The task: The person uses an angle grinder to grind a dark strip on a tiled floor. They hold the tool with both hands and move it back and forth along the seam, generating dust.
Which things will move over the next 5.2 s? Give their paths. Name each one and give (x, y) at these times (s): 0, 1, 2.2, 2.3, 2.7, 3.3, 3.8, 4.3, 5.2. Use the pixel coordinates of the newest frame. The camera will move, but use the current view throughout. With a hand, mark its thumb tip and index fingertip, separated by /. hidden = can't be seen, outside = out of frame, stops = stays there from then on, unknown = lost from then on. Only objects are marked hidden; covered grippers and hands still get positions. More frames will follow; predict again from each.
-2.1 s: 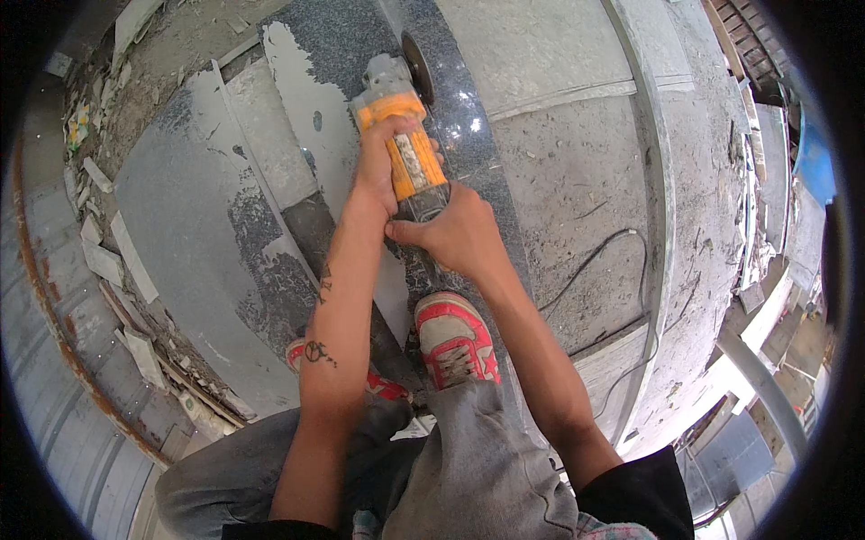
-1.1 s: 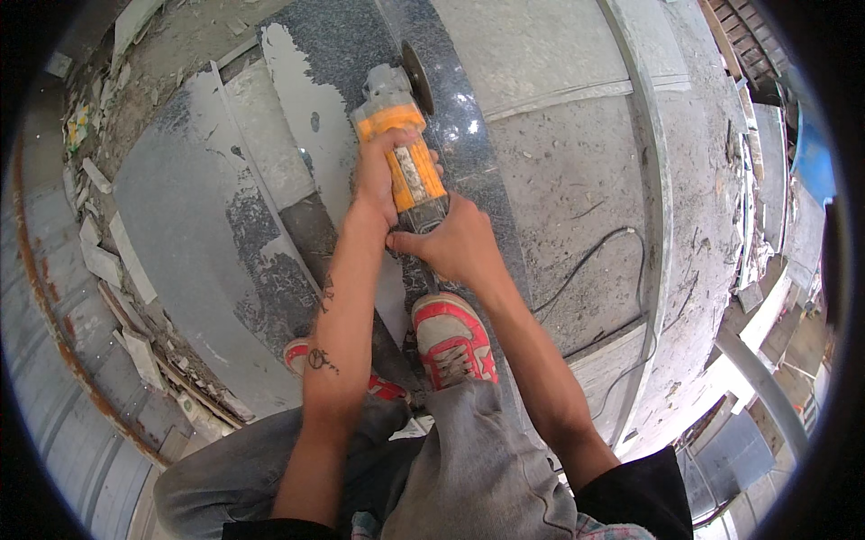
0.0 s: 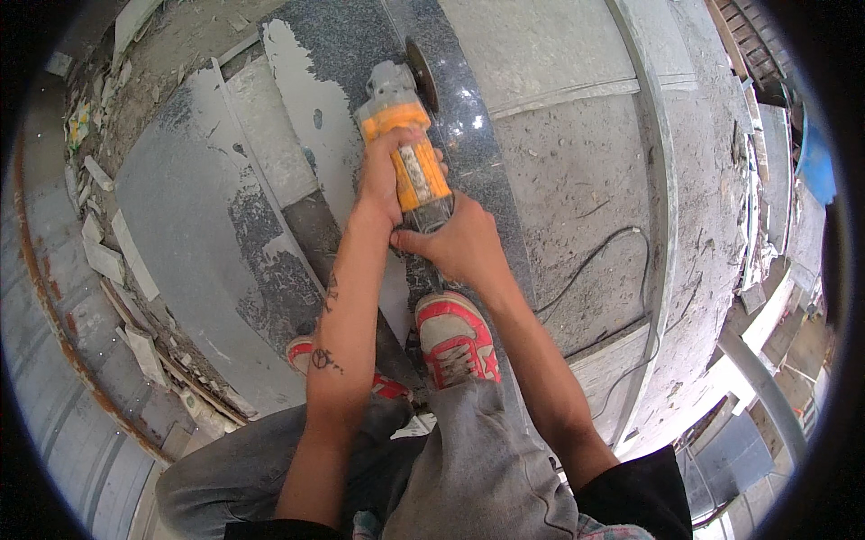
orange angle grinder: (409, 150) (420, 188) (407, 151) (411, 159) (422, 190) (422, 196) (412, 156) (426, 198) (424, 199)
left hand: (412, 130)/(424, 131) (427, 168)/(437, 168) (414, 132)/(426, 134) (416, 138)/(427, 137) (430, 173)/(440, 170) (430, 177)/(440, 174) (416, 134)/(428, 137) (432, 178)/(443, 178) (430, 178)/(441, 176)
right hand: (402, 238)/(439, 213) (414, 274)/(447, 245) (403, 241)/(437, 216) (405, 247)/(440, 221) (418, 276)/(450, 247) (418, 279)/(450, 251) (405, 245)/(441, 220) (419, 283)/(450, 252) (419, 282)/(449, 252)

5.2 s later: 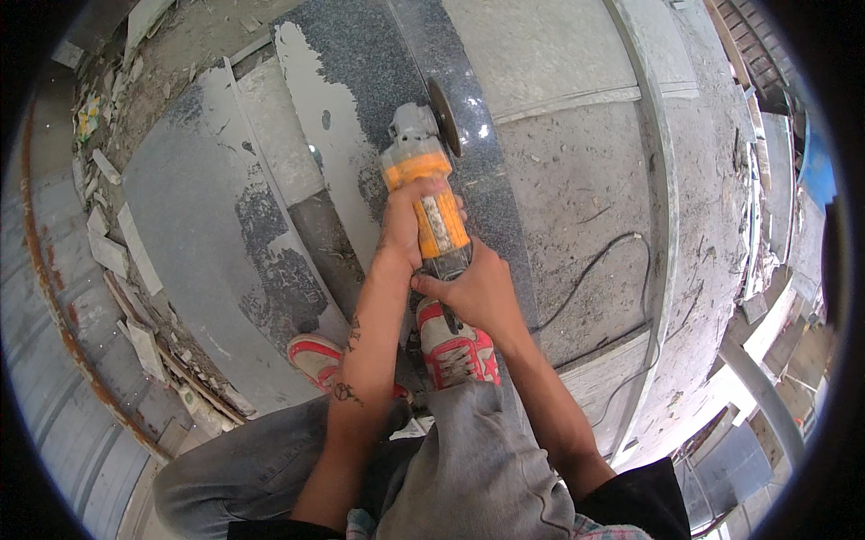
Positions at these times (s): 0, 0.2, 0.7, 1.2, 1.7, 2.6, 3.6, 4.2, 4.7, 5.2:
orange angle grinder: (428, 200) (428, 193) (425, 188) (417, 161) (431, 200) (427, 192) (435, 211) (431, 202) (436, 215) (427, 188)
left hand: (436, 179)/(446, 178) (434, 173)/(445, 173) (431, 168)/(441, 170) (424, 142)/(435, 146) (436, 179)/(447, 180) (436, 172)/(444, 174) (441, 191)/(449, 191) (437, 181)/(447, 181) (442, 197)/(451, 195) (433, 168)/(444, 168)
right hand: (422, 281)/(452, 254) (422, 277)/(451, 251) (419, 273)/(450, 247) (411, 250)/(445, 227) (420, 281)/(458, 256) (420, 277)/(453, 248) (427, 293)/(458, 266) (425, 283)/(454, 254) (427, 296)/(459, 269) (421, 271)/(453, 246)

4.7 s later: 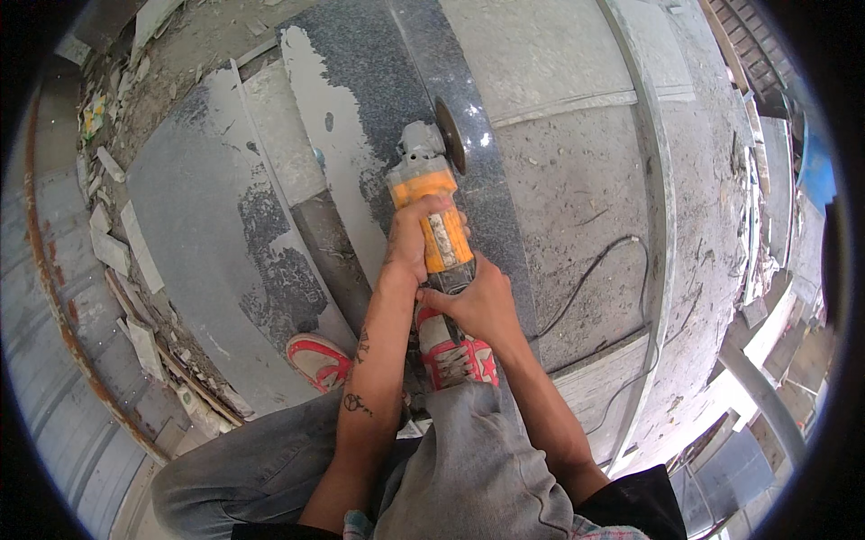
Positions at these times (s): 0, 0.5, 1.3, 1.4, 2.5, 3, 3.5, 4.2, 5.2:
orange angle grinder: (437, 216) (428, 189) (434, 215) (435, 217) (437, 218) (434, 211) (427, 192) (432, 201) (430, 202)
left hand: (442, 198)/(451, 197) (434, 169)/(444, 170) (441, 193)/(450, 193) (441, 195)/(450, 195) (443, 199)/(453, 199) (440, 191)/(450, 191) (435, 175)/(445, 176) (439, 182)/(448, 184) (439, 184)/(447, 185)
right hand: (426, 295)/(458, 270) (421, 270)/(453, 246) (425, 291)/(457, 266) (426, 293)/(457, 267) (428, 296)/(459, 272) (426, 288)/(457, 265) (422, 274)/(455, 253) (423, 280)/(456, 256) (423, 282)/(457, 259)

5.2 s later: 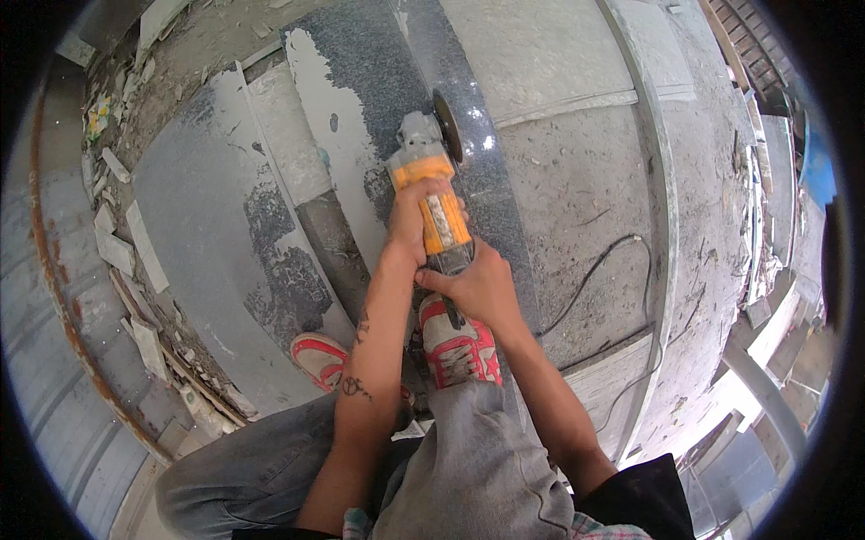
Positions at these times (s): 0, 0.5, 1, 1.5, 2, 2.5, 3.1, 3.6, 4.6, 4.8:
orange angle grinder: (434, 201) (448, 228) (443, 230) (439, 210) (446, 234) (438, 207) (444, 224) (448, 241) (447, 240) (440, 213)
left hand: (442, 184)/(450, 185) (452, 209)/(460, 208) (448, 211)/(457, 212) (446, 193)/(453, 195) (455, 219)/(462, 214) (446, 192)/(455, 193) (451, 207)/(459, 208) (456, 224)/(464, 221) (456, 222)/(464, 221) (445, 198)/(456, 200)
right hand: (426, 280)/(460, 258) (434, 304)/(466, 279) (431, 302)/(466, 280) (430, 287)/(462, 264) (435, 308)/(468, 282) (431, 288)/(463, 265) (433, 300)/(468, 277) (437, 313)/(469, 288) (437, 313)/(469, 287) (432, 294)/(465, 268)

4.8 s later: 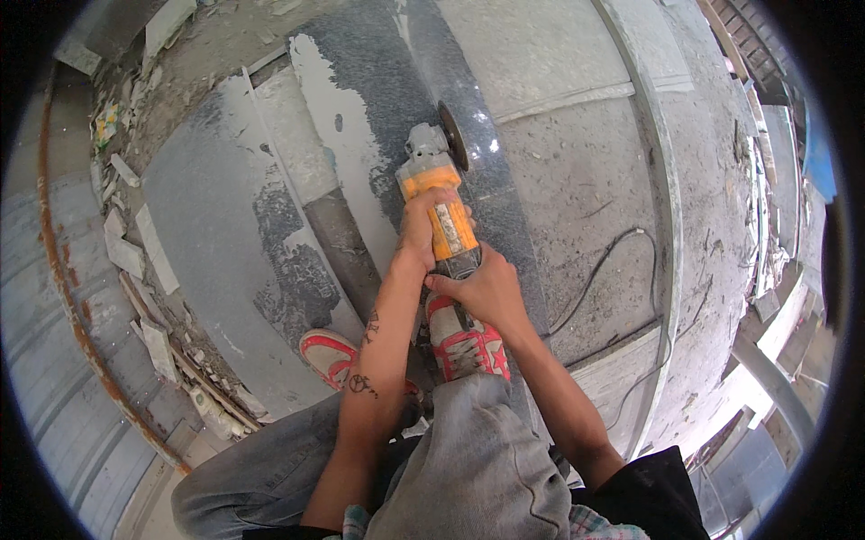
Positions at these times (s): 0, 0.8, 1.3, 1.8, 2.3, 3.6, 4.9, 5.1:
orange angle grinder: (442, 208) (445, 228) (441, 216) (441, 225) (400, 119) (283, 229) (408, 241) (437, 241)
left hand: (447, 192)/(458, 195) (450, 212)/(460, 209) (443, 198)/(456, 203) (448, 207)/(457, 206) (397, 102)/(413, 102) (210, 214)/(260, 162) (411, 230)/(425, 214) (446, 234)/(453, 222)
right hand: (437, 287)/(469, 262) (437, 302)/(474, 276) (435, 290)/(473, 269) (438, 300)/(471, 275) (392, 207)/(437, 183) (542, 318)/(563, 301) (440, 318)/(463, 275) (451, 321)/(472, 278)

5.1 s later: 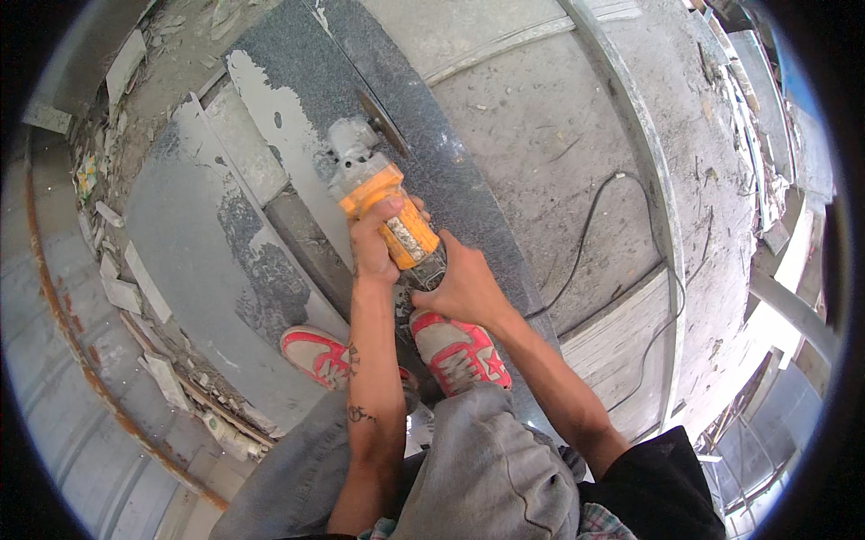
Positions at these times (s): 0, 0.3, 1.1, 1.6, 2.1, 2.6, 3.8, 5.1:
orange angle grinder: (388, 211) (402, 208) (404, 208) (403, 201) (396, 193) (392, 188) (398, 191) (410, 213)
left hand: (390, 199)/(401, 188) (407, 193)/(415, 183) (406, 193)/(418, 186) (400, 185)/(415, 179) (394, 175)/(409, 172) (394, 169)/(408, 166) (396, 173)/(411, 170) (409, 192)/(421, 189)
right hand: (419, 292)/(436, 245) (424, 292)/(447, 242) (422, 293)/(450, 240) (420, 285)/(446, 243) (416, 279)/(439, 242) (415, 272)/(438, 234) (417, 276)/(439, 239) (429, 293)/(449, 254)

